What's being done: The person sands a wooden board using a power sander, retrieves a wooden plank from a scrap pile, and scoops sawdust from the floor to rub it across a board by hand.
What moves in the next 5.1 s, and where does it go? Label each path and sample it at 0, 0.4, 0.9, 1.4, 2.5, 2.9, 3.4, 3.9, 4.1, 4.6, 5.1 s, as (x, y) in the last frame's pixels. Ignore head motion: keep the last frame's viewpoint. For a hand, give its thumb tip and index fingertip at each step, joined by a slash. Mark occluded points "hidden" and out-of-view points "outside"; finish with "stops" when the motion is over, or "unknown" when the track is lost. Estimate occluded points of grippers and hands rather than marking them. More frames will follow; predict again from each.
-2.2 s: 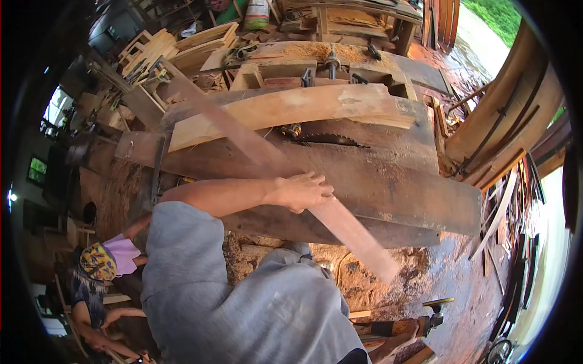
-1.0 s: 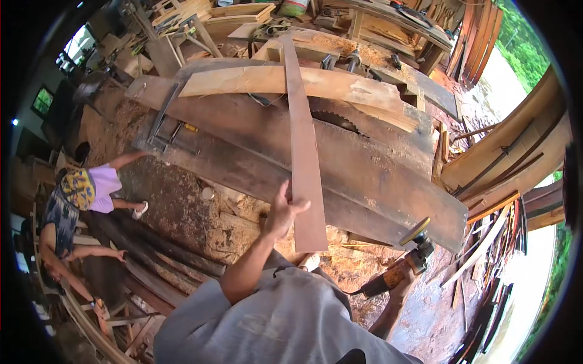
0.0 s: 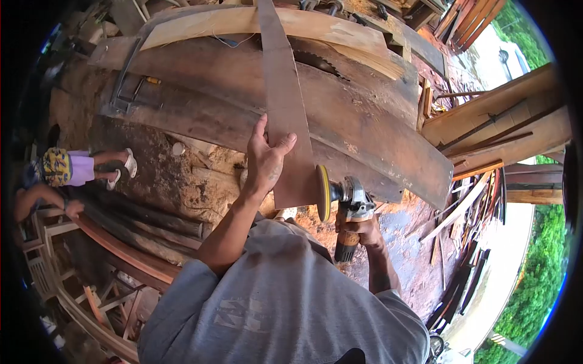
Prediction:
long thin brown wooden board: (283, 96) (273, 92) (267, 104) (262, 105) (273, 97) (287, 88) (299, 90) (284, 104) (277, 105) (250, 95) (256, 81)
orange power sander with yellow disc: (352, 214) (344, 204) (333, 173) (327, 135) (337, 164) (350, 205) (360, 216) (346, 153) (341, 134) (338, 122) (369, 202)
left hand: (293, 135)/(276, 115) (283, 139)/(265, 117) (271, 164)/(254, 138) (262, 181)/(247, 151) (273, 168)/(260, 139) (292, 151)/(279, 123) (303, 157)/(287, 129) (284, 187)/(267, 156) (274, 187)/(259, 156) (235, 175)/(229, 148) (247, 81)/(236, 71)
right hand: (345, 227)/(342, 209) (337, 218)/(335, 202) (329, 182)/(325, 166) (323, 138)/(319, 131) (332, 171)/(329, 161) (342, 215)/(343, 197) (349, 228)/(351, 212) (340, 160)/(337, 153) (335, 139)/(332, 132) (334, 122)/(331, 116) (366, 203)/(366, 193)

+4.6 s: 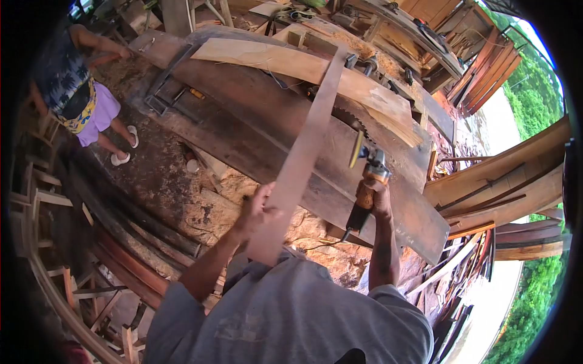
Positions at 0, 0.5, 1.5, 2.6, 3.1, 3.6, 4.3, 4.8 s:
long thin brown wooden board: (307, 146) (304, 130) (295, 76) (378, 201) (394, 218) (396, 223) (390, 221) (386, 220)
orange power sander with yellow disc: (371, 184) (383, 253) (381, 282) (369, 287) (394, 283) (389, 276) (401, 263) (399, 261)
left hand: (282, 214)/(276, 187) (297, 129)/(286, 115) (236, 139)/(241, 125) (393, 200)/(407, 206) (407, 241)/(424, 242) (415, 241)/(424, 244) stops
right hand: (368, 184)/(365, 177) (382, 253)/(381, 245) (380, 282)/(382, 274) (374, 286)/(373, 284) (396, 280)/(393, 278) (394, 275)/(391, 272) (407, 262)/(403, 260) (404, 260)/(401, 258)

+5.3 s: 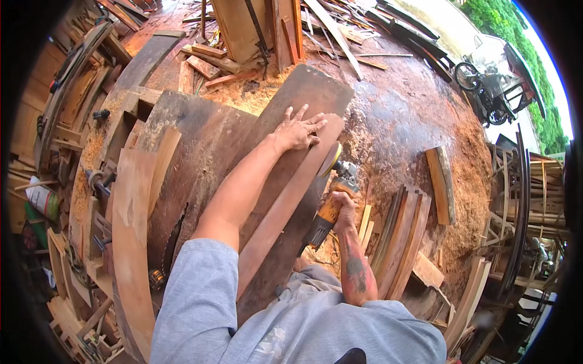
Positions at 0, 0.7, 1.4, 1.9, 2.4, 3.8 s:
long thin brown wooden board: (286, 202) (288, 200) (290, 198) (306, 175) (301, 200) (303, 189)
orange power sander with yellow disc: (337, 196) (324, 219) (360, 171) (364, 197) (344, 207) (357, 158)
right hand: (335, 193)/(330, 192) (322, 218)/(316, 215) (361, 165)/(356, 163) (364, 194)/(357, 192) (345, 201)/(339, 198) (355, 155)/(350, 155)

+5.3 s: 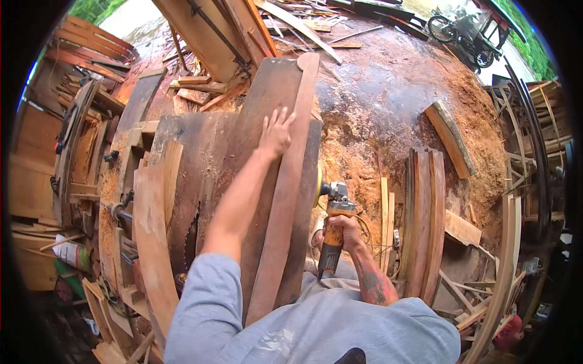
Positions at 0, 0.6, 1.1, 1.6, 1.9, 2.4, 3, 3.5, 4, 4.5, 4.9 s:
long thin brown wooden board: (287, 182) (281, 188) (279, 203) (277, 209) (278, 210) (278, 215) (276, 220) (275, 224) stops
orange power sander with yellow disc: (337, 218) (357, 225) (327, 232) (315, 228) (316, 212) (319, 191) (312, 231) (307, 261) (306, 260) (309, 241) (315, 216)
left hand: (290, 130)/(292, 116) (301, 159)/(297, 134) (272, 197)/(273, 178) (266, 207)/(273, 178) stops
right hand: (333, 220)/(330, 216) (355, 224)/(349, 220) (326, 230)/(320, 228) (311, 226)/(307, 224) (313, 209)/(309, 208) (315, 183)/(312, 182) (310, 228)/(307, 225) (304, 259)/(300, 255) (302, 256)/(299, 253) (306, 236)/(303, 234) (311, 210)/(309, 208)

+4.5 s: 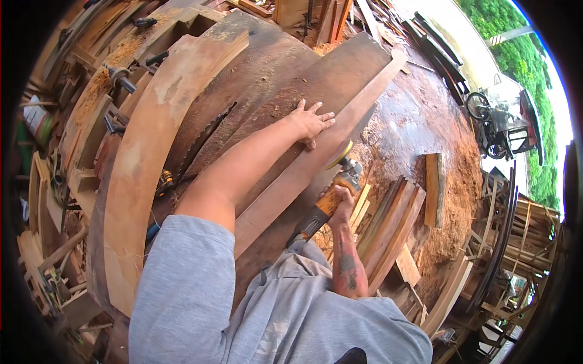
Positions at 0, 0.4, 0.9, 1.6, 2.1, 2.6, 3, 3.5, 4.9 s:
long thin brown wooden board: (307, 166) (310, 162) (312, 160) (314, 158) (325, 147) (338, 132) (341, 127) (339, 134) hidden
orange power sander with yellow disc: (336, 193) (353, 174) (330, 206) (336, 196) (362, 162) (384, 132) (401, 113) (412, 175) (383, 223)
right hand: (338, 187)/(332, 184) (354, 166)/(349, 165) (329, 201)/(324, 198) (337, 191)/(331, 188) (364, 156)/(356, 156) (387, 124)/(380, 123) (405, 106)/(399, 105) (417, 168)/(411, 166) (382, 219)/(374, 218)

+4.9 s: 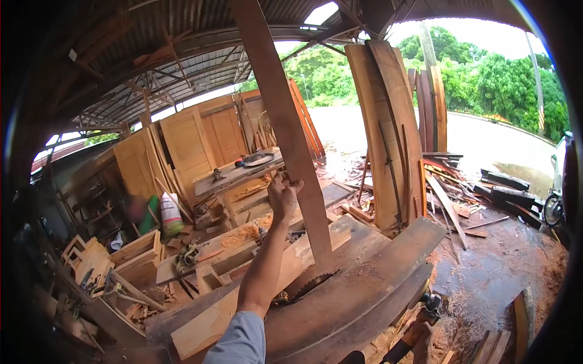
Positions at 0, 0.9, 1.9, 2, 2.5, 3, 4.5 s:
long thin brown wooden board: (289, 136) (300, 184) (297, 187) (298, 194) (322, 241) (329, 269) (346, 256)
orange power sander with yellow disc: (422, 323) (407, 312) (404, 318) (401, 320) (380, 294) stops
left hand: (299, 180)/(296, 171) (313, 225)/(310, 226) (310, 226)/(309, 227) (310, 228)/(309, 228) (320, 253)/(321, 247) (327, 261)/(330, 255) (347, 257)/(348, 253)
right hand: (420, 319)/(415, 321) (408, 309)/(403, 307) (404, 319)/(401, 314) (400, 319)/(397, 315) (379, 294)/(374, 287) (373, 298)/(369, 292) (376, 299)/(371, 293)

